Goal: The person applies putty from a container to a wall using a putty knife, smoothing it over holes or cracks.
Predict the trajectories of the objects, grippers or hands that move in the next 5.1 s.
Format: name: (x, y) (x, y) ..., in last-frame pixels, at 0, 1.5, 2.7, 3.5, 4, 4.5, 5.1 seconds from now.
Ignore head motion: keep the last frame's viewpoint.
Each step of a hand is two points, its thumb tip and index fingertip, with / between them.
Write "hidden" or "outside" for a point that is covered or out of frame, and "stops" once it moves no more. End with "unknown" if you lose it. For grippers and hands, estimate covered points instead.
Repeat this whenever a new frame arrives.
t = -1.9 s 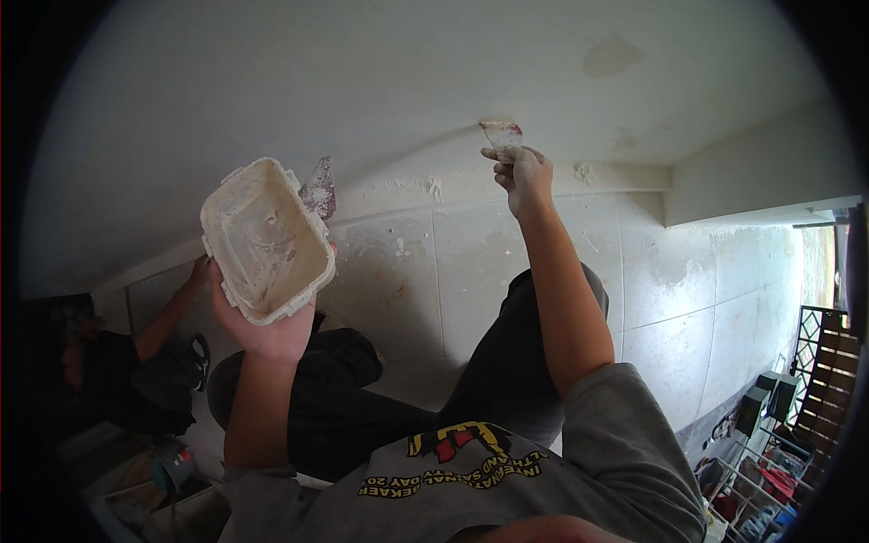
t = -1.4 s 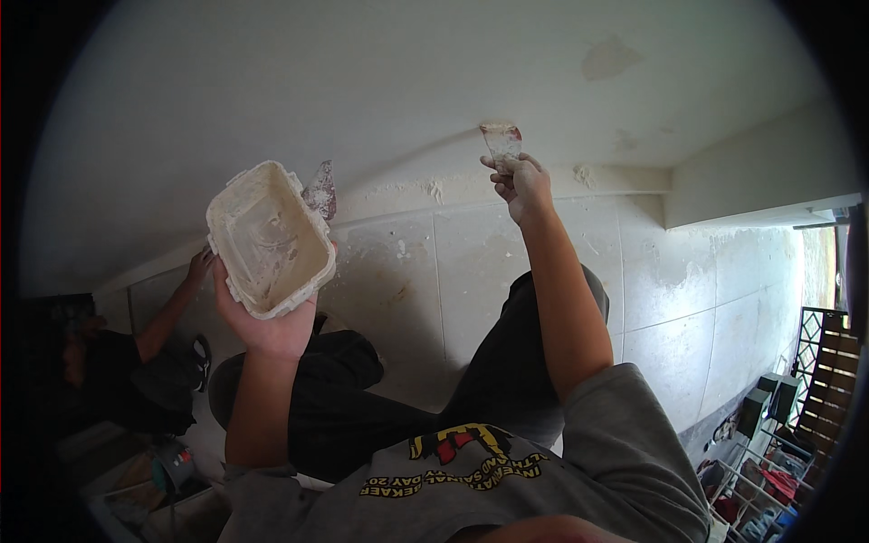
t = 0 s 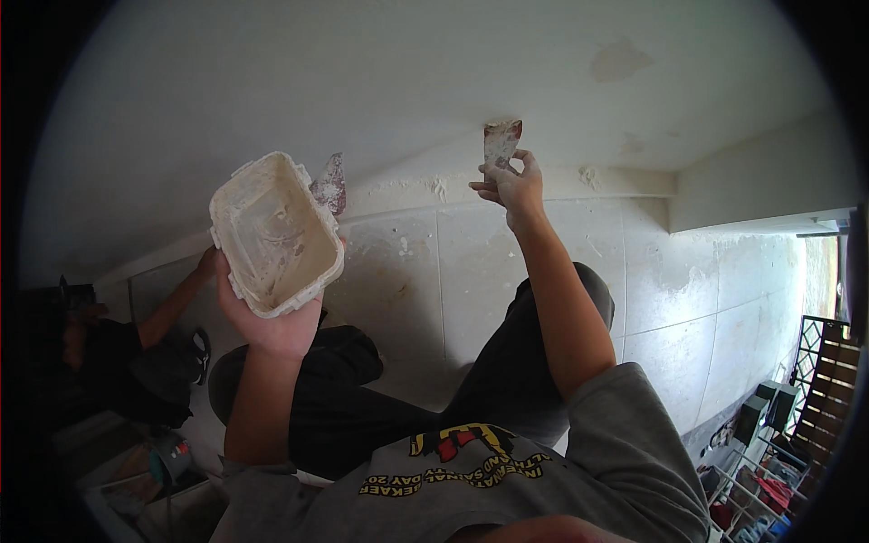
right hand: (488, 165)/(505, 155) (477, 176)/(497, 159) (511, 145)/(513, 156) (481, 162)/(495, 153) (486, 183)/(489, 158) (494, 166)/(501, 164) (503, 157)/(508, 156)

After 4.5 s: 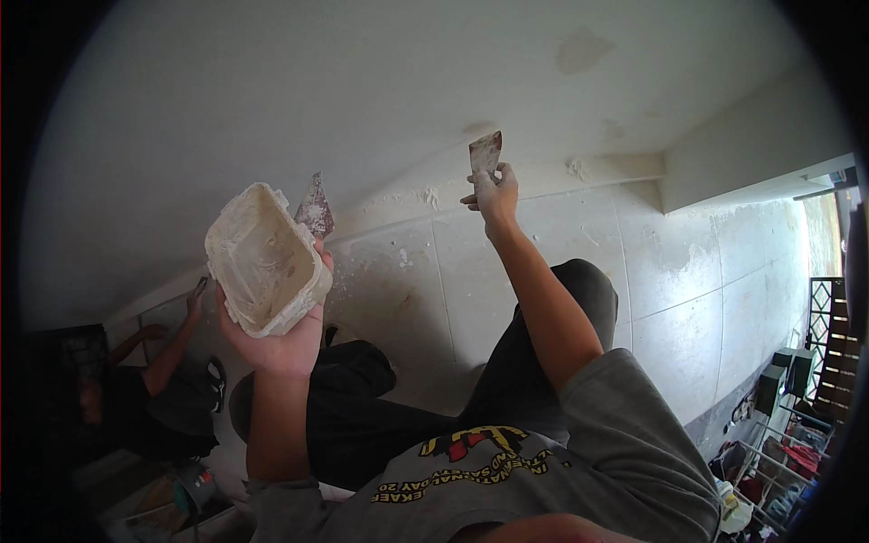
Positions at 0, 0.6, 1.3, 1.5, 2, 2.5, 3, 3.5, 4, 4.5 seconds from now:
wide flat putty knife: (486, 159) (491, 153) (474, 150) (479, 157) (480, 145) (478, 140) (465, 159) (485, 146) (485, 142) (477, 141)
right hand: (478, 169)/(485, 167) (486, 159)/(491, 158) (469, 161)/(475, 160) (474, 164)/(479, 164) (474, 146)/(477, 148) (464, 137)/(469, 141) (457, 163)/(463, 165) (477, 149)/(480, 150) (483, 139)/(482, 140) (477, 137)/(477, 139)

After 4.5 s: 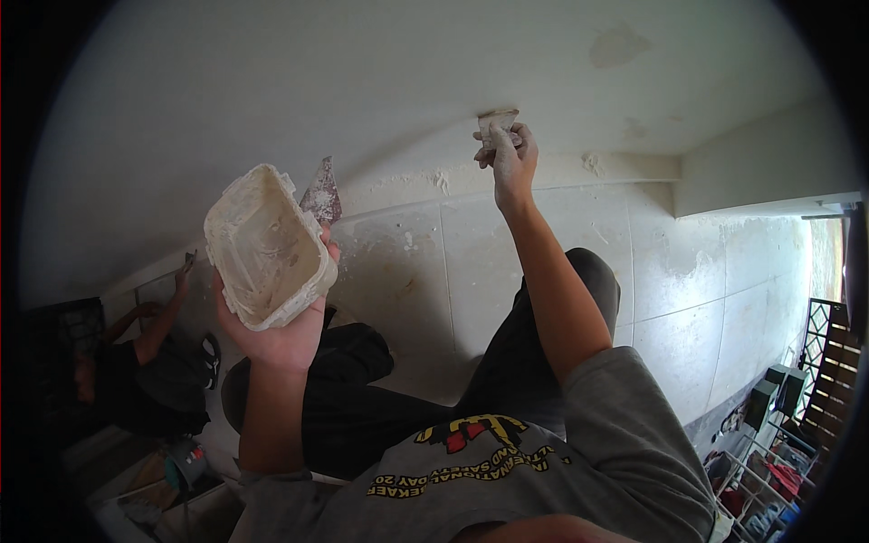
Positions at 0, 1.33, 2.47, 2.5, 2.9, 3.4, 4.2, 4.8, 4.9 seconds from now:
white plastic putty container: (270, 247) (275, 247) (273, 246) (272, 247) (274, 245) (272, 242) (269, 244) (281, 250) (286, 260)
wide flat putty knife: (497, 128) (503, 135) (503, 132) (502, 132) (505, 137) (451, 157) (417, 162) (355, 165) (344, 173)
left hand: (216, 259)/(266, 204) (217, 258)/(271, 200) (218, 257)/(267, 202) (218, 257)/(267, 201) (222, 256)/(271, 202) (216, 259)/(266, 206) (215, 261)/(264, 202) (217, 267)/(269, 209) (220, 282)/(273, 217)
right hand: (498, 124)/(497, 126) (502, 144)/(501, 141) (500, 139)/(498, 137) (501, 139)/(498, 137) (502, 147)/(500, 144) (459, 165)/(456, 169) (419, 168)/(418, 174) (347, 175)/(344, 186) (339, 182)/(337, 194)

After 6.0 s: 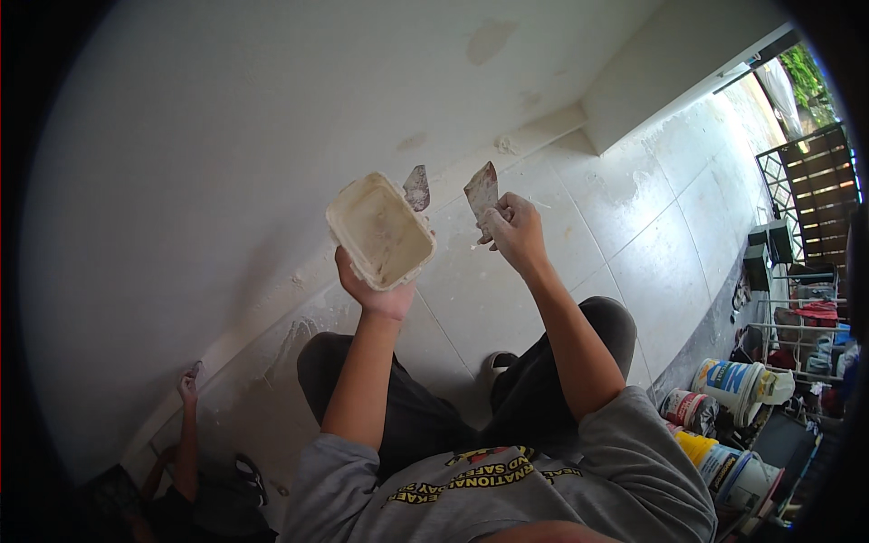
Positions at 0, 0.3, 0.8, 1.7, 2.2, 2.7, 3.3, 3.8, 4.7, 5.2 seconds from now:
white plastic putty container: (380, 231) (423, 214) (459, 206) (351, 251) (348, 255) (332, 254) (342, 251) (344, 248) (339, 251) (348, 248)
wide flat putty knife: (483, 194) (507, 213) (548, 189) (461, 126) (445, 121) (432, 120) (447, 117) (450, 129) (400, 112) (452, 124)
rusty pointed scraper: (417, 189) (458, 186) (426, 192) (371, 204) (377, 205) (362, 201) (372, 202) (376, 202) (370, 208) (380, 207)
left hand: (339, 238)/(372, 201) (379, 215)/(411, 192) (416, 200)/(440, 181) (309, 257)/(329, 232) (299, 271)/(321, 234) (288, 276)/(308, 231) (296, 270)/(317, 229) (298, 266)/(322, 225) (295, 267)/(313, 228) (303, 262)/(325, 227)
right hand: (489, 209)/(490, 219) (514, 223)/(515, 232) (563, 200)/(557, 211) (483, 138)/(470, 143) (464, 120)/(445, 130) (446, 138)/(432, 149) (455, 123)/(436, 137) (462, 149)/(443, 158) (384, 135)/(385, 131) (457, 140)/(445, 138)

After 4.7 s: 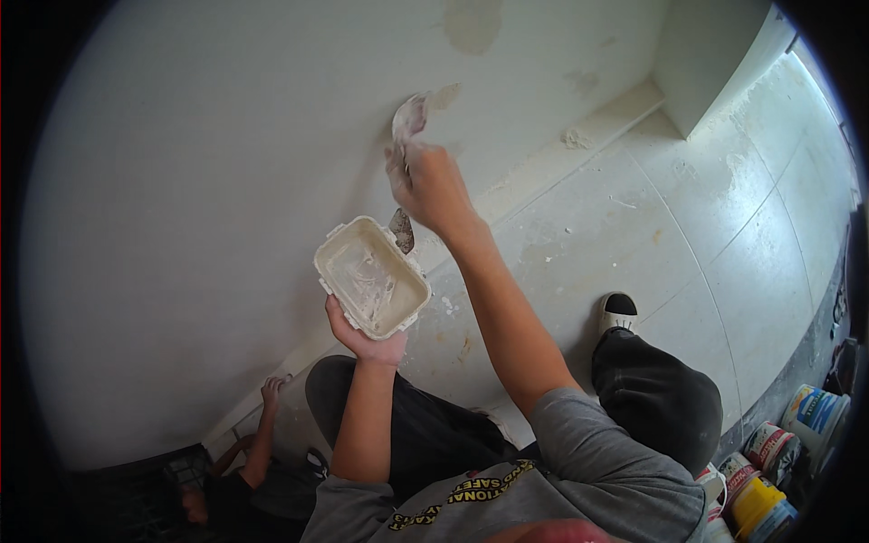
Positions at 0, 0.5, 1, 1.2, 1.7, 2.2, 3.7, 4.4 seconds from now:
wide flat putty knife: (409, 126) (475, 127) (472, 120) (468, 118) (450, 120) (480, 140) (475, 123) (470, 146)
right hand: (394, 155)/(399, 149) (483, 145)/(473, 144) (480, 130)/(471, 123) (476, 129)/(466, 125) (461, 136)/(451, 129) (495, 163)/(489, 153) (489, 137)/(482, 133) (486, 165)/(481, 161)

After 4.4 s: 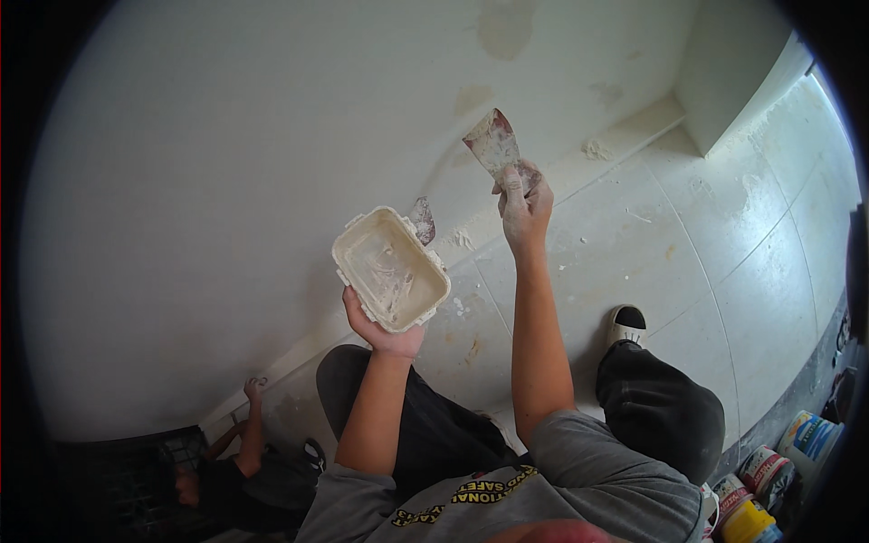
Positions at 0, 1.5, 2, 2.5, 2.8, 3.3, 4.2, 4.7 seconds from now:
wide flat putty knife: (494, 147) (477, 120) (489, 135) (448, 130) (504, 133) (485, 120) (484, 135) (490, 122)
right hand: (508, 166)/(503, 162) (482, 120)/(473, 120) (502, 155)/(495, 149) (447, 165)/(449, 152) (512, 155)/(507, 149) (491, 123)/(478, 124) (500, 158)/(491, 169) (506, 123)/(497, 132)

